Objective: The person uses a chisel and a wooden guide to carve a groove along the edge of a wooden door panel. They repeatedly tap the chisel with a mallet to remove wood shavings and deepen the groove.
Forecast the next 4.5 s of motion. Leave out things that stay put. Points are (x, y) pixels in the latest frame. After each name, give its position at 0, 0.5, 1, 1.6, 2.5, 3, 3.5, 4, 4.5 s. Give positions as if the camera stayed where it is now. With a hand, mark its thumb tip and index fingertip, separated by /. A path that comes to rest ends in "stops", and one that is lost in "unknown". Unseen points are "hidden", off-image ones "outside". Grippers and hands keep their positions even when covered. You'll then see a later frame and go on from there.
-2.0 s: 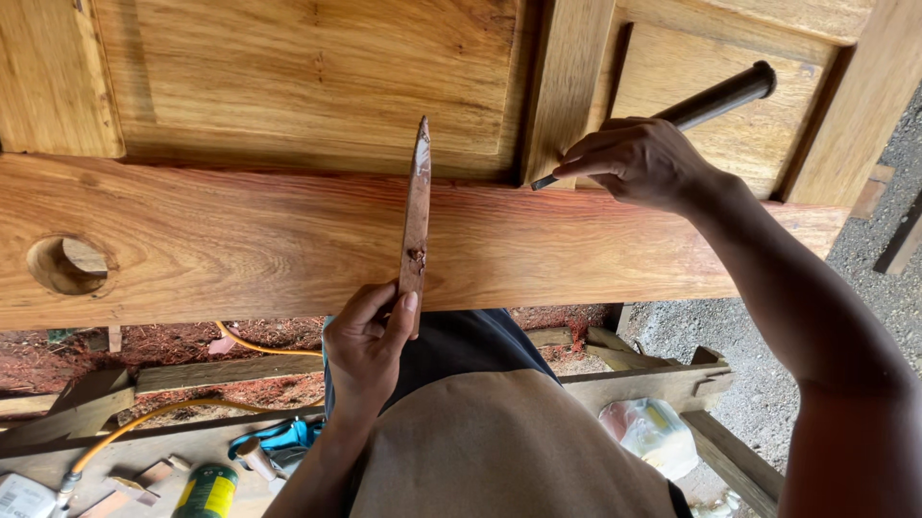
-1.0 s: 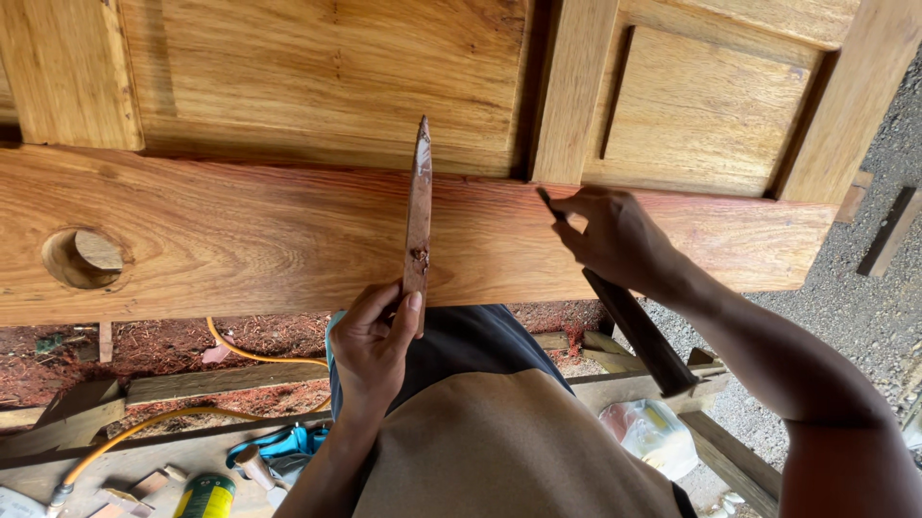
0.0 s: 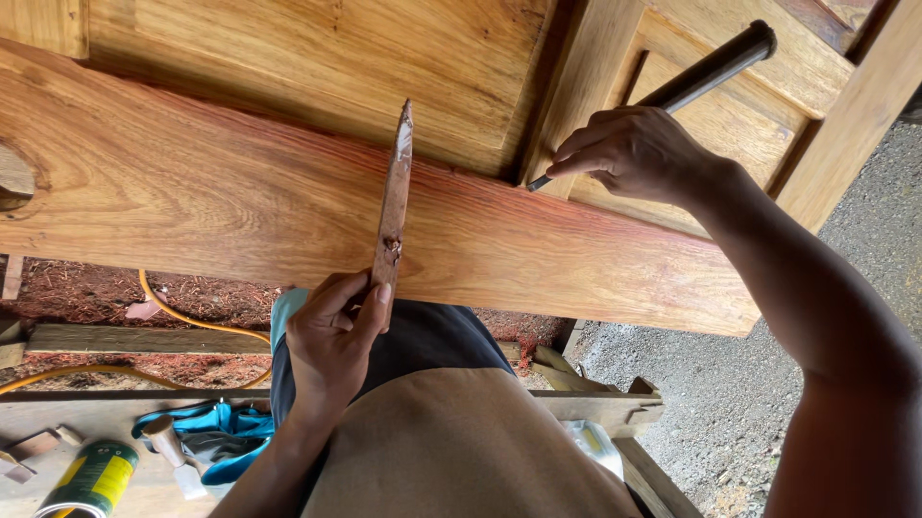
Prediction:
pointed wooden stick with putty: (393, 214) (394, 210) (393, 211) (187, 298) (57, 249) outside outside outside outside
chisel with long dark handle: (655, 105) (636, 237) (607, 316) (300, 498) (172, 399) (164, 358) (79, 205) (23, 130) (36, 135)
left hand: (380, 285)/(382, 281) (381, 282)/(383, 273) (376, 288)/(379, 276) (172, 390)/(165, 364) (48, 349)/(58, 332) outside outside outside outside
right hand: (582, 165)/(550, 173) (584, 188)/(564, 178) (549, 247)/(537, 227) (235, 418)/(200, 399) (114, 359)/(56, 356) (105, 330)/(57, 321) (51, 142)/outside outside outside

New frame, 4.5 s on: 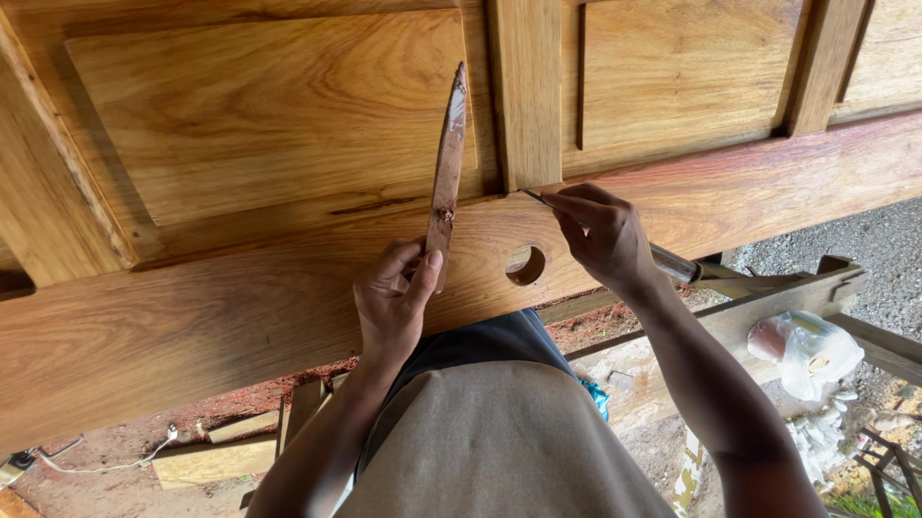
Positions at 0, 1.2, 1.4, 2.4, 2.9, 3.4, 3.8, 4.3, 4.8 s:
pointed wooden stick with putty: (448, 177) (541, 162) (588, 185) (489, 146) (483, 145) (478, 144) (474, 148) (476, 147) (465, 146)
chisel with long dark handle: (611, 233) (679, 313) (690, 323) (548, 288) (543, 299) (547, 303) (555, 302) (553, 316) (553, 298)
left hand: (437, 255)/(440, 256) (521, 251)/(519, 234) (566, 255)/(550, 250) (459, 213)/(452, 211) (450, 211)/(444, 211) (448, 211)/(439, 211) (444, 214)/(436, 214) (444, 211)/(435, 213) (434, 213)/(426, 213)
right hand: (557, 206)/(541, 196) (645, 286)/(638, 260) (644, 284)/(641, 266) (531, 231)/(534, 206) (529, 230)/(530, 204) (528, 232)/(526, 210) (535, 229)/(534, 202) (530, 232)/(530, 214) (545, 226)/(549, 198)

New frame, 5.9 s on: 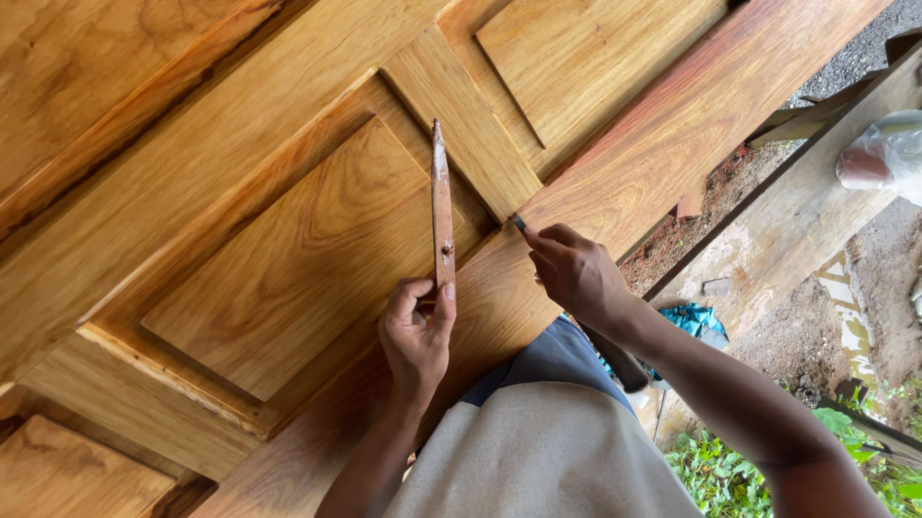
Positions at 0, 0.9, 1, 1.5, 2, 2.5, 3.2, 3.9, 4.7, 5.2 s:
pointed wooden stick with putty: (442, 220) (430, 230) (425, 234) (427, 240) (443, 249) (455, 261) (482, 286) (466, 302) (449, 328) (399, 313)
chisel with long dark handle: (578, 302) (640, 226) (649, 203) (663, 170) (624, 237) (588, 305) (647, 240) (608, 280) (595, 264) (436, 133)
left hand: (448, 288)/(441, 290) (440, 298)/(434, 301) (437, 302)/(434, 305) (454, 304)/(449, 307) (472, 306)/(479, 308) (474, 330)/(482, 318) (539, 342)/(534, 331) (523, 348)/(510, 317) (511, 363)/(499, 358) (457, 344)/(448, 335)
right hand: (532, 257)/(521, 240) (570, 213)/(542, 206) (565, 217)/(540, 217) (564, 201)/(556, 207) (561, 229)/(532, 227) (530, 302)/(505, 306) (597, 246)/(575, 254) (554, 290)/(535, 303) (554, 282)/(531, 291) (478, 190)/(480, 217)

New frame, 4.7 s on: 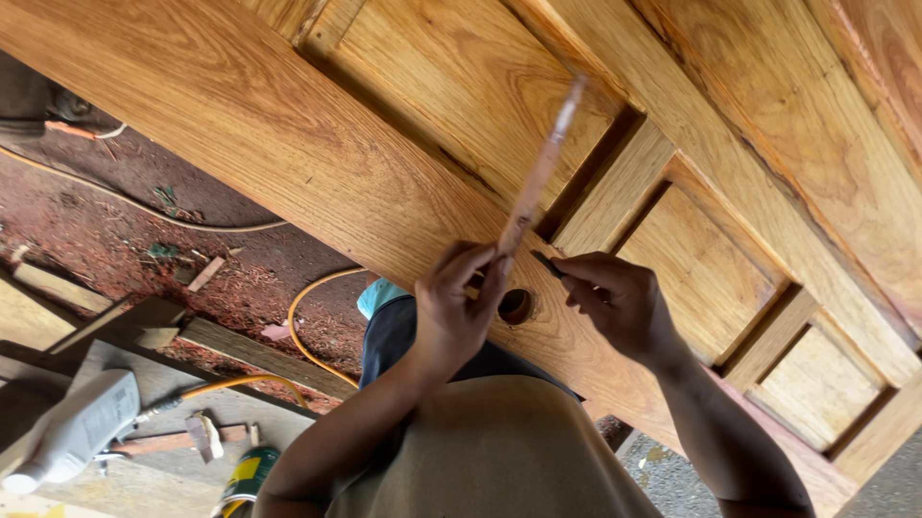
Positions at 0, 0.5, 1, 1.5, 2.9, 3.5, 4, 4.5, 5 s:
pointed wooden stick with putty: (534, 190) (485, 160) (488, 162) (490, 164) (496, 163) (513, 176) (515, 165) (496, 145) (496, 152)
chisel with long dark handle: (605, 305) (642, 155) (617, 139) (621, 139) (564, 237) (584, 277) (606, 226) (602, 235) (622, 134)
left hand: (504, 262)/(508, 249) (466, 223)/(470, 213) (468, 219)/(469, 211) (469, 220)/(470, 210) (485, 228)/(494, 221) (492, 234)/(507, 228) (490, 232)/(490, 215) (475, 211)/(478, 197) (479, 213)/(478, 200)
right hand: (568, 282)/(553, 267) (590, 208)/(569, 216) (573, 199)/(556, 222) (562, 212)/(578, 222) (518, 220)/(502, 200) (550, 250)/(534, 238) (561, 223)/(539, 214) (565, 223)/(553, 211) (571, 202)/(556, 212)

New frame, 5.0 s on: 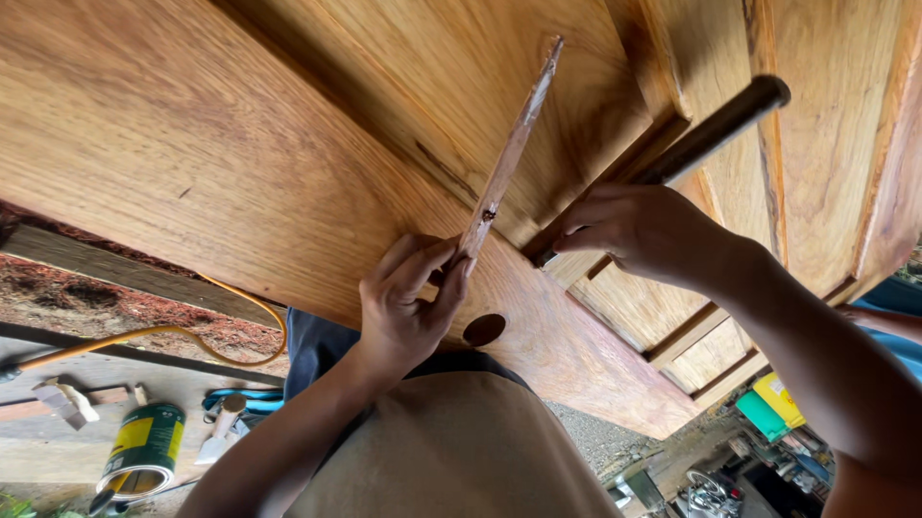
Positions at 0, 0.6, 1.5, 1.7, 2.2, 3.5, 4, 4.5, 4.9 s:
pointed wooden stick with putty: (503, 173) (504, 167) (500, 186) (498, 206) (557, 261) (514, 224) (540, 234) (560, 230) (532, 218)
chisel with long dark handle: (667, 167) (671, 171) (708, 301) (720, 359) (630, 396) (708, 252) (606, 367) (660, 343) (679, 244)
left hand: (467, 259)/(469, 242) (466, 255)/(468, 234) (461, 267)/(462, 250) (460, 281)/(459, 266) (511, 348)/(508, 331) (479, 304)/(481, 290) (501, 313)/(503, 301) (506, 310)/(509, 295) (486, 294)/(485, 278)
right hand: (577, 237)/(557, 247) (583, 234)/(579, 254) (581, 283)/(579, 292) (609, 320)/(591, 316) (569, 349)/(557, 338) (602, 268)/(585, 275) (561, 326)/(550, 314) (602, 306)/(590, 293) (598, 264)/(576, 270)

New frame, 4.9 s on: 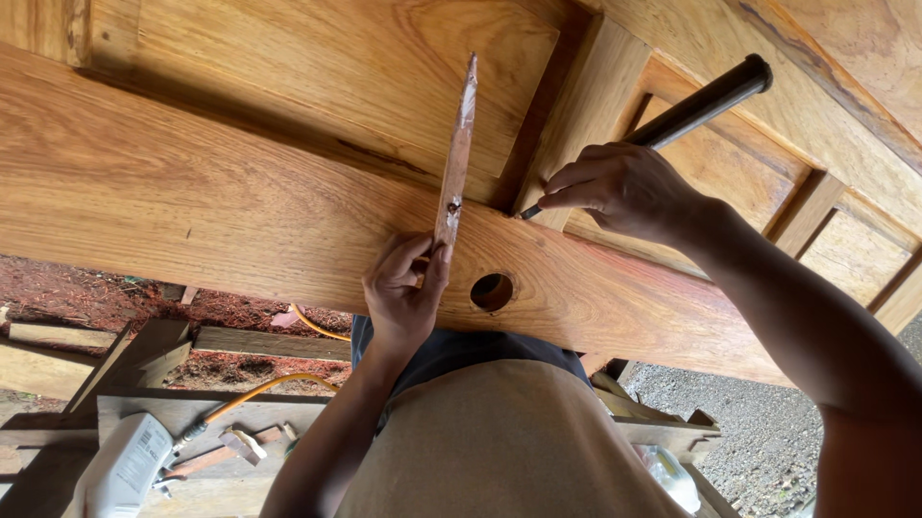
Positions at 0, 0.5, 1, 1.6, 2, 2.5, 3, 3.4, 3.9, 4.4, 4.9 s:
pointed wooden stick with putty: (457, 165) (459, 170) (489, 157) (496, 162) (493, 163) (489, 169) (487, 174) (489, 171) (486, 169) (477, 160) (525, 184)
chisel with long dark handle: (645, 138) (657, 244) (548, 353) (547, 354) (530, 324) (527, 329) (521, 333) (609, 310) (634, 314) (650, 283) (630, 263)
left hand: (439, 246)/(438, 234) (444, 252)/(444, 237) (449, 228)/(444, 223) (445, 223)/(444, 216) (453, 227)/(447, 225) (444, 231)/(438, 221) (441, 232)/(435, 225) (443, 230)/(438, 219) (442, 230)/(435, 219) (437, 227)/(437, 228) (486, 265)/(493, 256)
right hand: (573, 192)/(548, 204) (581, 215)/(567, 217) (513, 270)/(510, 245) (521, 265)/(520, 245) (501, 265)/(497, 234) (515, 274)/(514, 251) (513, 265)/(517, 242) (563, 255)/(542, 233) (562, 261)/(543, 238) (598, 243)/(586, 226) (571, 250)/(542, 251)

